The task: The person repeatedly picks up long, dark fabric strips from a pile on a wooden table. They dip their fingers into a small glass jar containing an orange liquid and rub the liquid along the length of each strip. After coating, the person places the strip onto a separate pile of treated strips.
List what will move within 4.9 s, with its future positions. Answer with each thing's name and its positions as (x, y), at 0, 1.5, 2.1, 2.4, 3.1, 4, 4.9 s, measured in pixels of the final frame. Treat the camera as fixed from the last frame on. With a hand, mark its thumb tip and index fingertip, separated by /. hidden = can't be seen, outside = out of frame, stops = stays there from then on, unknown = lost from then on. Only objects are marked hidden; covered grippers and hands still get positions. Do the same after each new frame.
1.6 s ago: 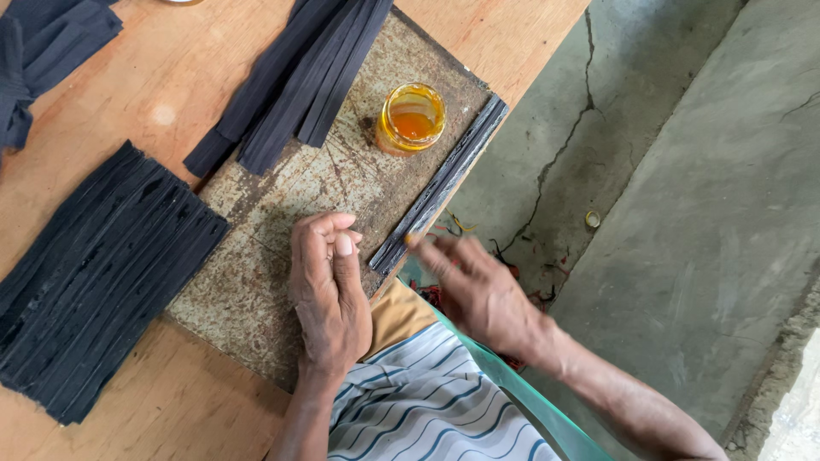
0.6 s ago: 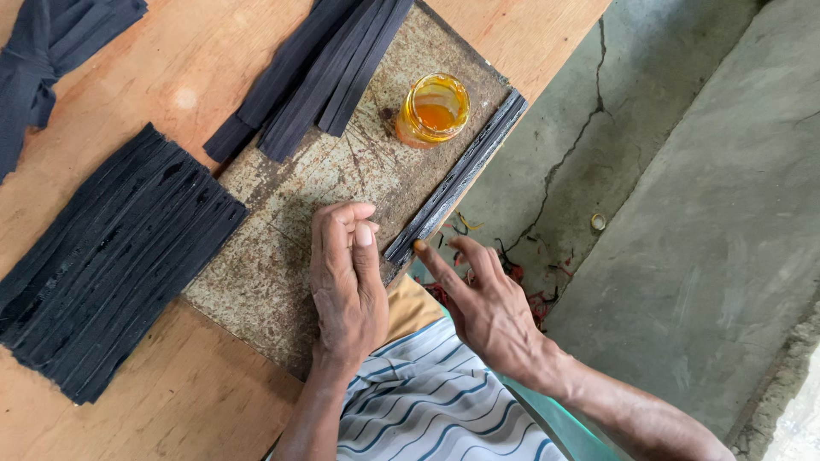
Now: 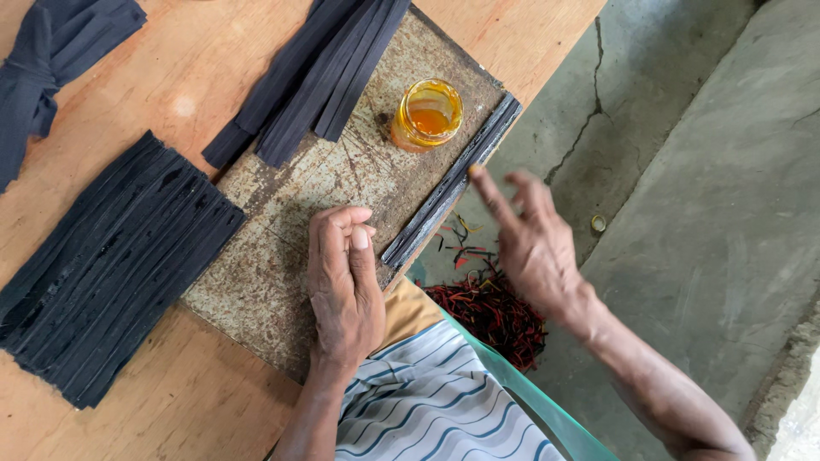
dark fabric strip: (452, 181) (484, 210) (395, 252) (290, 274) (108, 239) (94, 236) (73, 240)
left hand: (357, 227)/(366, 213) (376, 240)/(399, 201) (304, 331)/(306, 282) (216, 357)/(205, 315) (39, 343)/outside (15, 328)/outside outside
right hand: (514, 234)/(476, 171) (589, 183)/(612, 45) (498, 183)/(510, 69) (377, 198)/(359, 106) (206, 139)/(182, 71) (191, 133)/(168, 73) (250, 55)/(221, 5)

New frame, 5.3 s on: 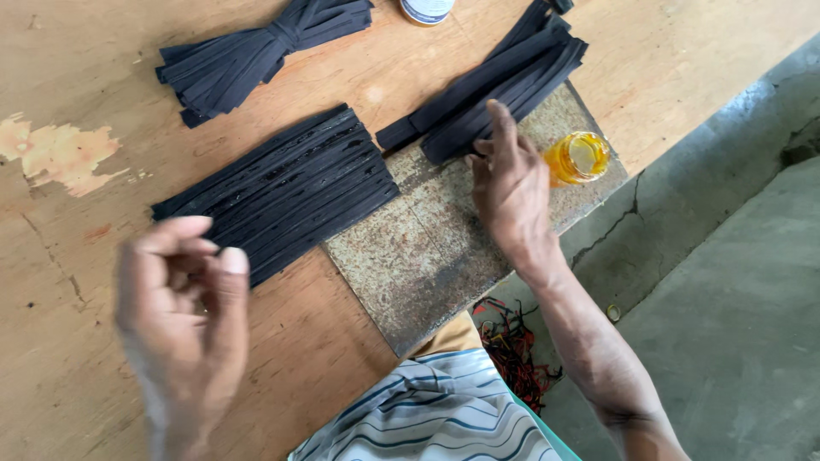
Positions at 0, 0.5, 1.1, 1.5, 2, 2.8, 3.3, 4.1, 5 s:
dark fabric strip: hidden (414, 238) (479, 273) (523, 276) (526, 293) (534, 280) (560, 223) stops
left hand: (228, 250)/(199, 221) (403, 264)/(411, 234) (440, 330)/(462, 307) (450, 331)/(478, 302) (466, 334)/(516, 315) (476, 314)/(480, 296) (522, 257)/(505, 225) (521, 256)/(504, 219) (518, 264)/(503, 221)
right hand: (481, 155)/(496, 102) (406, 351)/(424, 325) (538, 264)/(552, 181) (608, 249)/(625, 185) (613, 259)/(589, 221) (618, 257)/(643, 192) (635, 172)/(689, 126) (635, 178)/(681, 132) (597, 206)/(657, 126)

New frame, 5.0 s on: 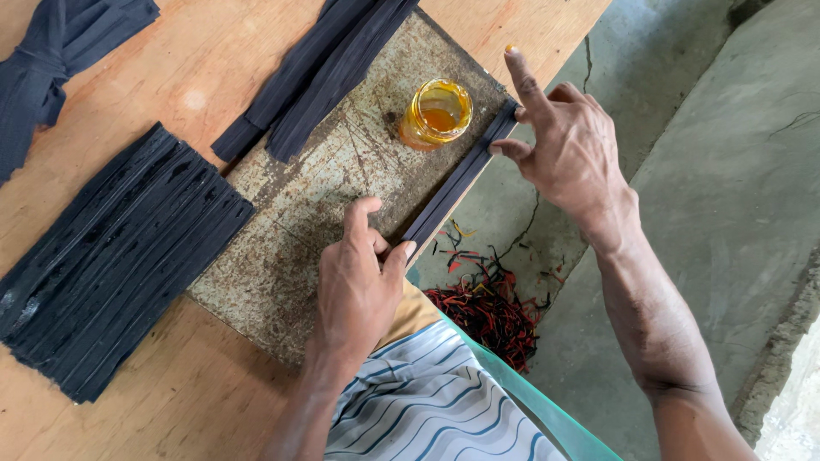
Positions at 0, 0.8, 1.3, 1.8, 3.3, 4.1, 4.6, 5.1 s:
left hand: (410, 245)/(380, 204) (412, 250)/(387, 208) (409, 258)/(389, 210) (403, 249)/(382, 211) (395, 251)/(388, 213) stops
right hand: (493, 154)/(520, 48) (510, 130)/(530, 54) (484, 179)/(458, 112) (477, 160)/(439, 104) (503, 193)/(527, 108) (475, 250)/(475, 185) (464, 239)/(499, 146) (459, 271)/(448, 217)

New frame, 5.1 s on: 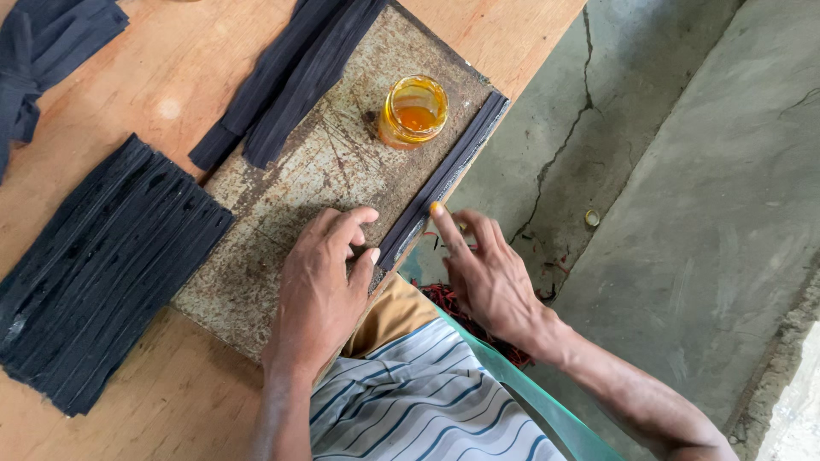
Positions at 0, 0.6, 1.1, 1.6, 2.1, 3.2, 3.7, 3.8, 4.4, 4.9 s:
left hand: (374, 257)/(371, 217) (371, 252)/(371, 212) (370, 253)/(370, 249) (379, 260)/(370, 260) (376, 265)/(371, 263) (371, 254)/(367, 254) stops
right hand: (448, 273)/(432, 218) (444, 307)/(404, 257) (435, 306)/(393, 267) (451, 283)/(418, 233) (528, 183)/(508, 127) (545, 122)/(540, 75) (499, 199)/(514, 107) (497, 198)/(511, 105) (475, 219)/(497, 120) (460, 269)/(446, 201)

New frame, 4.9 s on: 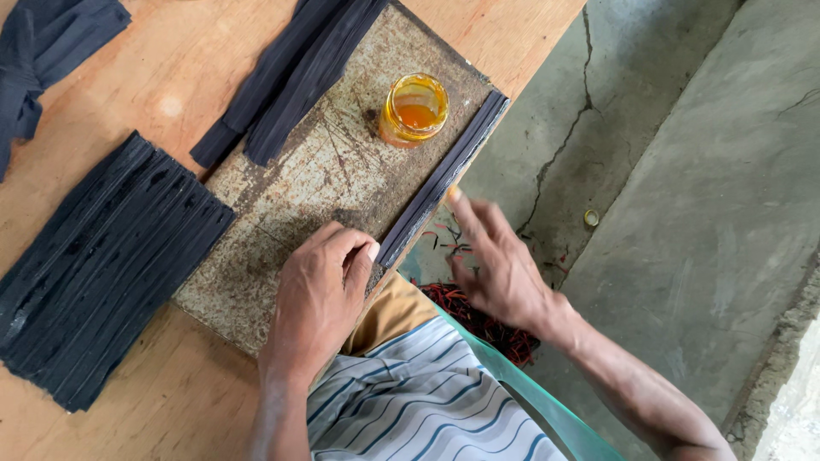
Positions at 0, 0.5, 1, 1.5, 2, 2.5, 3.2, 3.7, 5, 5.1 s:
dark fabric strip: (442, 181) (442, 181) (442, 181) (440, 180) (434, 182) (439, 185) (429, 195) (441, 181) stops
left hand: (372, 246)/(368, 249) (369, 249)/(367, 249) (369, 242)/(363, 252) (366, 239)/(369, 261) (323, 222)/(340, 236) (306, 215)/(325, 226) (358, 255)/(365, 196) (400, 238)/(362, 189) (402, 244)/(365, 201) (400, 244)/(365, 201)
right hand: (459, 268)/(445, 200) (464, 257)/(434, 201) (438, 303)/(396, 262) (392, 246)/(361, 178) (396, 247)/(344, 185) (391, 268)/(323, 213) (501, 90)/(549, 16) (508, 104)/(543, 52) (514, 135)/(536, 72) (489, 139)/(531, 66)

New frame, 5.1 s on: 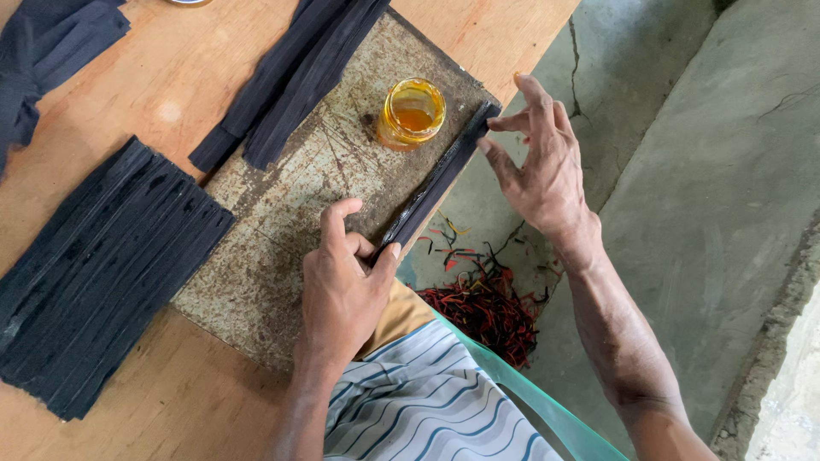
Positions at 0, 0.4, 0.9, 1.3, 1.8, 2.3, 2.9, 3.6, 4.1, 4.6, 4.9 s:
left hand: (397, 247)/(361, 205) (395, 246)/(359, 205) (397, 249)/(364, 205) (392, 263)/(346, 207) (390, 266)/(344, 205) (390, 274)/(339, 200) (382, 269)/(345, 202) (384, 269)/(344, 203) (381, 272)/(344, 202) (372, 266)/(344, 203) (364, 254)/(341, 207)
right hand: (483, 143)/(523, 72) (470, 158)/(516, 66) (482, 140)/(517, 65) (472, 189)/(454, 112) (441, 162)/(398, 118) (504, 169)/(507, 104) (486, 198)/(505, 110) (467, 229)/(482, 138) (474, 208)/(504, 109) (444, 250)/(468, 153) (440, 284)/(420, 219)

